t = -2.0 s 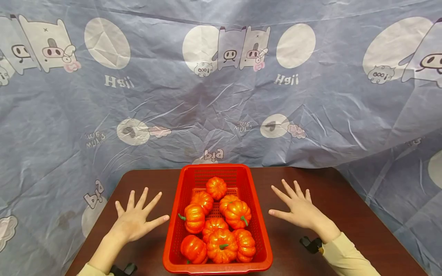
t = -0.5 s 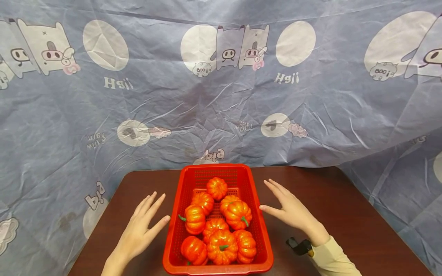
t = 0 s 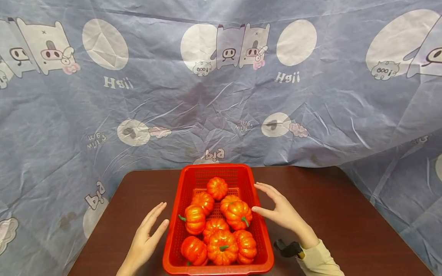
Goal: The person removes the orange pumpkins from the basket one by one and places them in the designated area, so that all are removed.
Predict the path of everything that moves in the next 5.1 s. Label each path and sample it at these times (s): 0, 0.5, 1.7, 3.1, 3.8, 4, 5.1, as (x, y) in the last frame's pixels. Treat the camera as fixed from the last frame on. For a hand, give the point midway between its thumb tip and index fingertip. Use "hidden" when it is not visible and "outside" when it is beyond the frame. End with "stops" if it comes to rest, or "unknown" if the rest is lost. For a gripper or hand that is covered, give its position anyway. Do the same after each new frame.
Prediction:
small orange pumpkin: (238, 215) (238, 215) (237, 215) (241, 210) (258, 200) (265, 196) (272, 200)
right hand: (259, 198) (252, 203) (241, 209) (250, 205) (269, 192) (277, 188) (285, 195)

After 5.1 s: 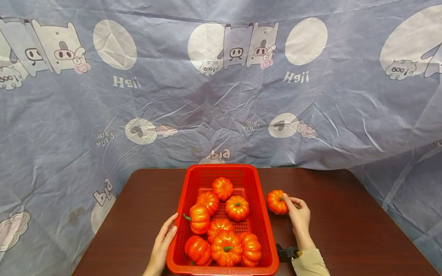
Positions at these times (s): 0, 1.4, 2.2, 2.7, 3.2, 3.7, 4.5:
right hand: (292, 197) (286, 201) (290, 197) (289, 179) (269, 158) (234, 164) (211, 186)

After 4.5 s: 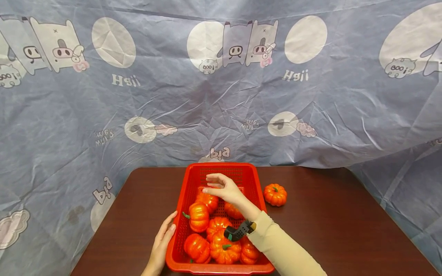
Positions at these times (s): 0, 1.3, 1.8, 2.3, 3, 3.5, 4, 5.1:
small orange pumpkin: (198, 217) (198, 217) (198, 204) (204, 186) (233, 168) (258, 166) (278, 171) (294, 184)
right hand: (210, 184) (204, 209) (206, 198) (214, 180) (245, 166) (271, 165) (291, 172) (306, 187)

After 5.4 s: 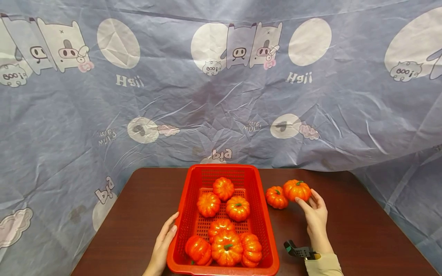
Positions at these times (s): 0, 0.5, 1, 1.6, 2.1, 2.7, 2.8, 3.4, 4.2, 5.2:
right hand: (309, 193) (315, 199) (314, 202) (317, 201) (315, 190) (301, 174) (296, 170) (264, 157) (233, 165) (227, 178)

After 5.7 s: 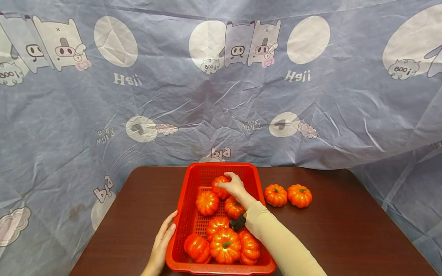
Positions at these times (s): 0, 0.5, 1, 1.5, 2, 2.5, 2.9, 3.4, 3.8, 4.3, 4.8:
small orange pumpkin: (221, 187) (221, 191) (220, 192) (222, 176) (230, 166) (250, 160) (271, 160) (294, 161) (312, 166) (325, 176) (328, 190)
right hand: (225, 179) (224, 184) (225, 183) (231, 168) (241, 160) (263, 157) (283, 158) (304, 161) (323, 167) (335, 178) (337, 191)

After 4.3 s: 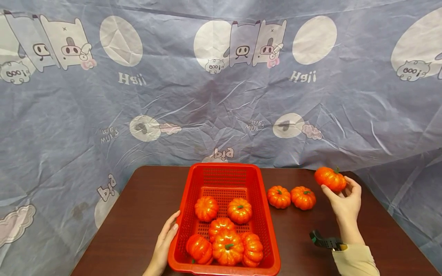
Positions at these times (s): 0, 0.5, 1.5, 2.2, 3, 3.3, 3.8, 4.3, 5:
small orange pumpkin: (330, 179) (333, 193) (328, 199) stops
right hand: (340, 181) (342, 194) (337, 201) (341, 197) (319, 165) (301, 159) (275, 154) (251, 156) (224, 172)

